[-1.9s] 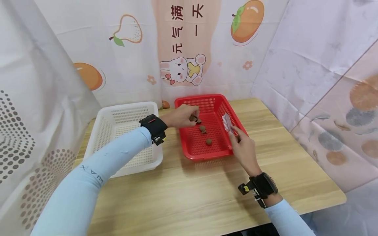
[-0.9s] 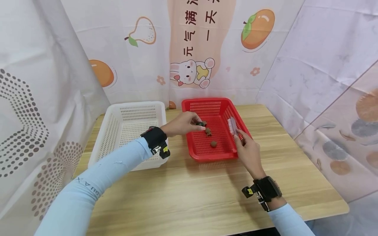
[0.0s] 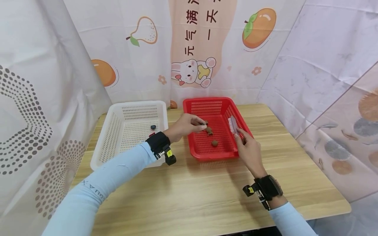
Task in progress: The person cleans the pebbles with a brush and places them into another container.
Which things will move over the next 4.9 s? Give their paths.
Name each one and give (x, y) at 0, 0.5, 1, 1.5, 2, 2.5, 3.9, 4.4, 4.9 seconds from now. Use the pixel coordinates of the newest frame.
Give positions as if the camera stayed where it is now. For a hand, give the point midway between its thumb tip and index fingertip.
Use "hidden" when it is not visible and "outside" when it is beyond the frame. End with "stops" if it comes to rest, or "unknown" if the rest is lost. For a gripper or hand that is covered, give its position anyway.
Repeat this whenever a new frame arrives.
small brush with white bristles: (234, 127) (226, 128) (214, 128) (212, 128) (210, 127) (210, 125) stops
right hand: (240, 132) (233, 134) (220, 135) (218, 133) (216, 132) (216, 130) (216, 130) (216, 131) (217, 128)

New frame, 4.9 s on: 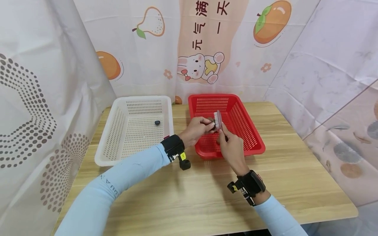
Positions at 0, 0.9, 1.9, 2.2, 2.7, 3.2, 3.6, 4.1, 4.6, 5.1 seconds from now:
small brush with white bristles: (219, 121) (215, 126) (215, 123) (213, 125) (216, 124) (214, 126) stops
left hand: (217, 125) (213, 120) (212, 123) (211, 121) (213, 122) (210, 120) (211, 120) (210, 120) (212, 122) (209, 119)

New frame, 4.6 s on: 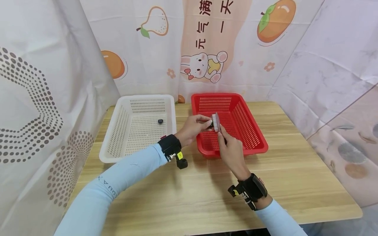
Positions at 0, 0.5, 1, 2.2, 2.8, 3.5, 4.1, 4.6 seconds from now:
dark pebble: (211, 124) (209, 121) (205, 120) (180, 117) (169, 116) (158, 114) (149, 110) (144, 110)
left hand: (214, 120) (212, 118) (208, 116) (184, 113) (175, 115) (163, 114) (153, 110) (147, 110)

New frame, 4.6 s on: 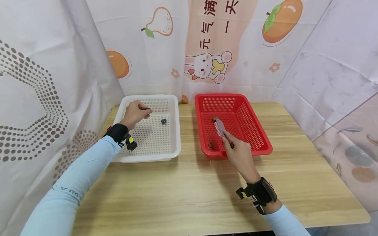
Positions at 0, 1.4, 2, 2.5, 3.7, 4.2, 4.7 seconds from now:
small brush with white bristles: (220, 128) (220, 129) (220, 129) (221, 129) (228, 129) (234, 127) (239, 127)
dark pebble: (148, 109) (147, 115) (145, 116) (146, 120) hidden (146, 124) (146, 124)
left hand: (151, 110) (151, 118) (148, 119) (148, 123) (162, 110) (205, 121) (228, 133)
right hand: (227, 135) (227, 135) (227, 135) (227, 135) (235, 133) (241, 130) (245, 131)

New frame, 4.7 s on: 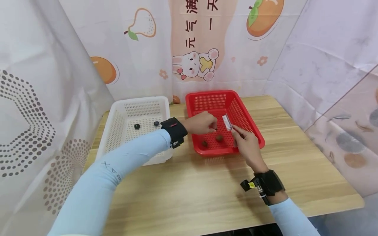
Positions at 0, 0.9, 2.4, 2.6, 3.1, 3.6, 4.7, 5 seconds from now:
small brush with white bristles: (228, 124) (238, 121) (239, 121) (239, 121) (239, 121) (237, 121) (235, 122) (234, 122)
brown muddy pebble: (219, 138) (219, 138) hidden hidden hidden (216, 126) (206, 116) (208, 117)
left hand: (218, 131) (230, 136) (234, 137) (233, 138) (226, 136) (222, 125) (212, 116) (213, 117)
right hand: (235, 127) (242, 125) (242, 126) (243, 126) (243, 126) (242, 126) stops

